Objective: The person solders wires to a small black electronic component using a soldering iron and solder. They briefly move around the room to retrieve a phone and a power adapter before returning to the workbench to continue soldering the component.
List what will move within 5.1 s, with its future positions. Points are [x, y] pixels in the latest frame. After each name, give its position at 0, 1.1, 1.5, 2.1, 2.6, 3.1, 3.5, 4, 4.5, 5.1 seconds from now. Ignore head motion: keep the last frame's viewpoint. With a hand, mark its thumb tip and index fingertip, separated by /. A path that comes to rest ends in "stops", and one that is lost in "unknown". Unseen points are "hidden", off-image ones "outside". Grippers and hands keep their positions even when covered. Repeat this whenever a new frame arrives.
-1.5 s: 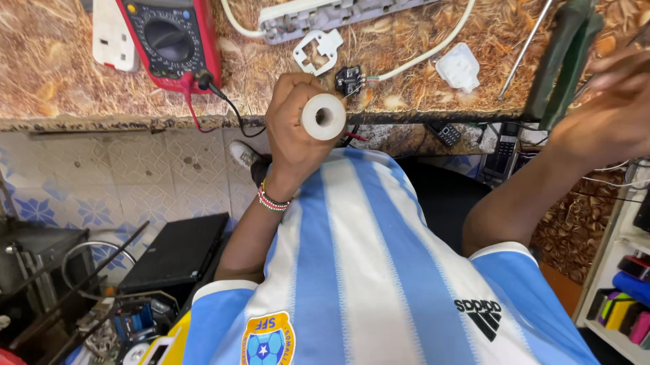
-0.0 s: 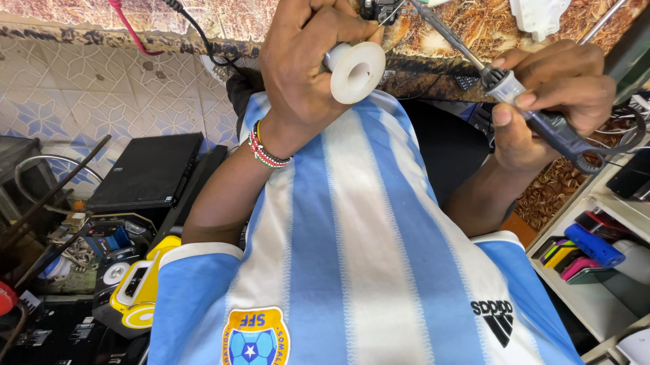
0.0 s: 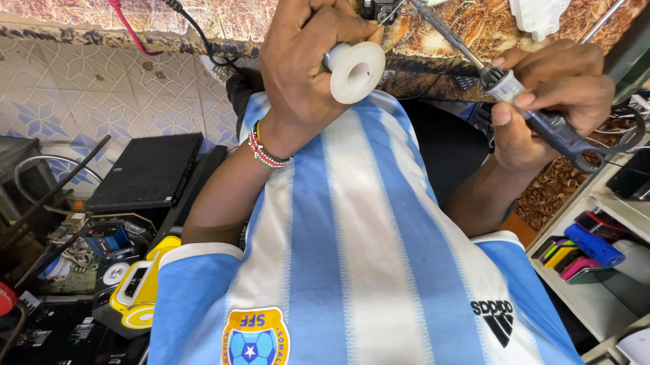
white solder wire spool: [354, 71] [354, 70] [354, 68] [353, 66] [348, 64] [308, 62] [313, 53] [331, 71] [340, 80] [348, 85]
soldering iron: [510, 91] [538, 79] [561, 37] [554, 31] [551, 35] [550, 37] [578, 35] [573, 35] [566, 30] [556, 27]
left hand: [377, 36]/[369, 37] [373, 38]/[374, 38] [372, 35]/[374, 35] [371, 39]/[372, 33] [369, 41]/[375, 39] [345, 41]/[329, 39] [360, 27]/[362, 26] [383, 35]/[369, 37] [380, 32]/[366, 51] [382, 29]/[367, 49]
right hand: [505, 110]/[527, 104] [542, 100]/[572, 88] [603, 51]/[592, 23] [599, 52]/outside [589, 47]/[568, 40] [586, 52]/[574, 40] [608, 56]/[590, 41] [608, 56]/[612, 18] [603, 51]/[605, 18] [590, 50]/[611, 9]

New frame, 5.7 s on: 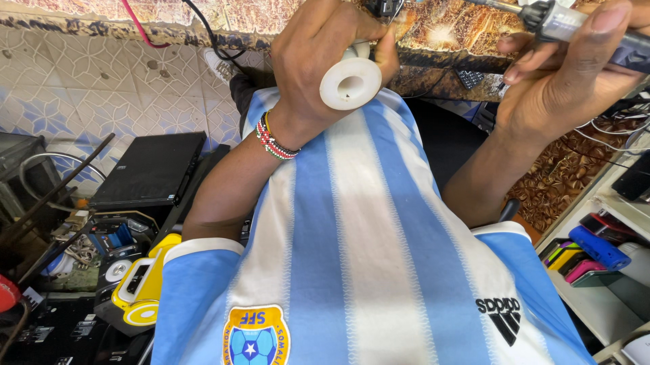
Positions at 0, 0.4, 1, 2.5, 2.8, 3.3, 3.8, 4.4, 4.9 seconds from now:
white solder wire spool: [350, 81] [348, 82] [321, 74] [349, 82] [346, 84] [348, 84] [347, 85] [345, 89] [349, 92]
soldering iron: [559, 23] [555, 24] [571, 24] [567, 39] [564, 42] [559, 42] [566, 43] [571, 58] [538, 95]
small black plug component: [383, 6] [382, 8] [385, 5] [395, 13] [394, 16] stops
left hand: [383, 27]/[370, 47] [383, 30]/[369, 46] [367, 28]/[353, 26] [392, 43]/[378, 51] [390, 43]/[374, 50] [386, 39]/[376, 50] [388, 39]/[375, 50] [389, 53]/[372, 57] [392, 49]/[377, 56]
right hand: [596, 44]/[605, 9] [591, 38]/[578, 34] [601, 51]/[624, 14] [607, 53]/[582, 48] [608, 51]/[580, 53] [599, 50]/[580, 50] [604, 54]/[580, 50] [610, 73]/[583, 72] [570, 112]/[564, 106]

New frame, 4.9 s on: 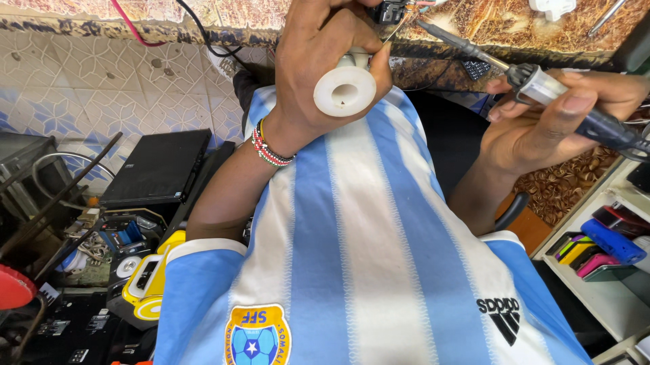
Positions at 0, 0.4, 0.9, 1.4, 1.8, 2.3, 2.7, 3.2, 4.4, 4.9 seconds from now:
white solder wire spool: [344, 89] [345, 90] [346, 89] [347, 89] [347, 89] [345, 86] [343, 84] [342, 83] [337, 81] [359, 65]
soldering iron: [542, 88] [533, 82] [535, 81] [536, 81] [536, 82] [535, 80] [566, 88] [584, 25] outside outside
small black plug component: [391, 11] [391, 12] [392, 12] [392, 12] [392, 13] [392, 11] [390, 12] outside outside [435, 14]
left hand: [388, 44]/[371, 52] [388, 43]/[371, 50] [385, 41]/[369, 49] [388, 42]/[373, 47] [384, 41]/[373, 47] [383, 41]/[369, 51] [380, 38]/[366, 54] [385, 52]/[373, 52] [381, 42]/[375, 48] [431, 37]/[407, 39]
right hand: [575, 106]/[570, 98] [565, 105]/[559, 86] [564, 107]/[564, 86] [563, 106]/[563, 86] [562, 108]/[562, 85] [563, 106]/[565, 84] [597, 111]/[589, 97] [539, 81]/[550, 63] [446, 13]/[474, 16] [455, 20]/[462, 24]

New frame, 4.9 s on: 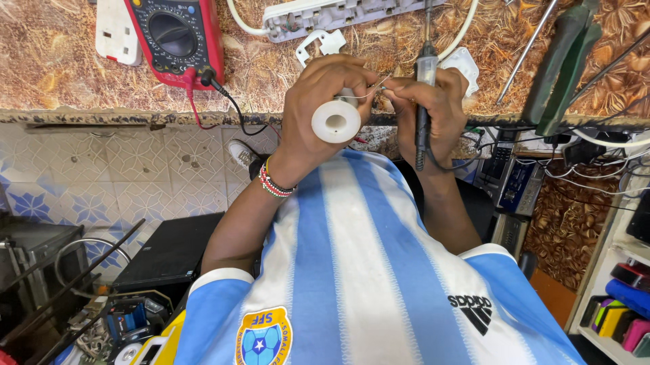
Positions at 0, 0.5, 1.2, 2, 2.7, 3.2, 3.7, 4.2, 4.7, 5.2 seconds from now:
white solder wire spool: [336, 121] [359, 117] [325, 89] [369, 93] [372, 90] [377, 85] [380, 84] [375, 84] [375, 100] [378, 85]
soldering iron: [426, 71] [427, 66] [441, 72] [441, 67] [434, 71] [433, 69] [430, 68] [440, 68] [438, 67] [432, 68]
left hand: [375, 103]/[361, 104] [383, 104]/[372, 101] [368, 81]/[350, 90] [371, 108]/[382, 94] [369, 110]/[376, 92] [375, 101]/[374, 93] [382, 104]/[376, 92] [378, 103]/[380, 87] [392, 100]/[390, 92] [384, 99]/[380, 85]
right hand: [392, 96]/[397, 98] [395, 90]/[399, 96] [398, 93]/[408, 101] [398, 91]/[413, 98] [396, 96]/[404, 101] [396, 97]/[404, 98] [398, 96]/[405, 95] [402, 93]/[409, 95] [403, 94]/[410, 97] [399, 94]/[404, 95]

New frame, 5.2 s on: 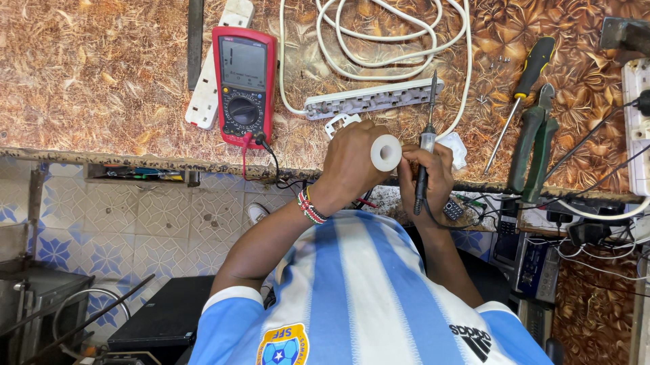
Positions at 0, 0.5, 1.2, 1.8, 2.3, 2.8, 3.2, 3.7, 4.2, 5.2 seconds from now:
white solder wire spool: [386, 152] [381, 161] [389, 150] [384, 164] [391, 163] [380, 144] [349, 175] [364, 178] [367, 179] [369, 180]
soldering iron: [427, 142] [431, 141] [432, 143] [437, 138] [441, 138] [440, 138] [459, 151] [502, 196] [484, 194] [482, 178]
left hand: [391, 163]/[387, 152] [387, 166]/[395, 154] [395, 168]/[389, 152] [397, 151]/[400, 153] [411, 161]/[405, 152] [396, 159]/[403, 134] [369, 171]/[361, 165] [385, 170]/[382, 173] [385, 172]/[384, 170] [385, 176]/[386, 172]
right hand: [403, 161]/[406, 161] [402, 158]/[408, 160] [405, 161]/[411, 160] [412, 155]/[417, 156] [414, 155]/[420, 156] [409, 154]/[415, 154] [438, 173]/[441, 161] [514, 216]/[516, 199] [497, 204]/[507, 199] [498, 189]/[487, 184]

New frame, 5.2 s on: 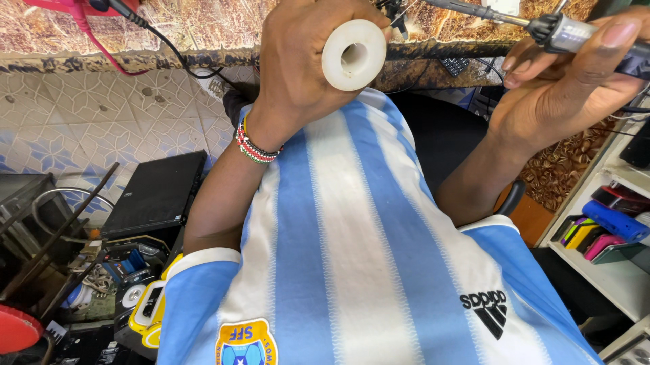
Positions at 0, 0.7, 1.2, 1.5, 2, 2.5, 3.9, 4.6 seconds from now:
white solder wire spool: [353, 55] [353, 55] [354, 57] [355, 57] [357, 54] [334, 36] [337, 39] [341, 32]
soldering iron: [569, 36] [566, 36] [567, 42] [565, 45] [568, 44] [611, 34] [577, 41] [560, 47]
left hand: [383, 44]/[385, 36] [382, 48]/[384, 39] [388, 46]/[385, 37] [383, 50]/[385, 39] [374, 56]/[386, 43] [376, 26]/[364, 23] [381, 30]/[375, 35] [390, 20]/[360, 28]
right hand: [602, 66]/[570, 46] [596, 66]/[581, 45] [597, 64]/[576, 50] [593, 70]/[573, 54] [594, 71]/[578, 59] [611, 73]/[569, 72] [602, 66]/[579, 53] [593, 69]/[584, 49]

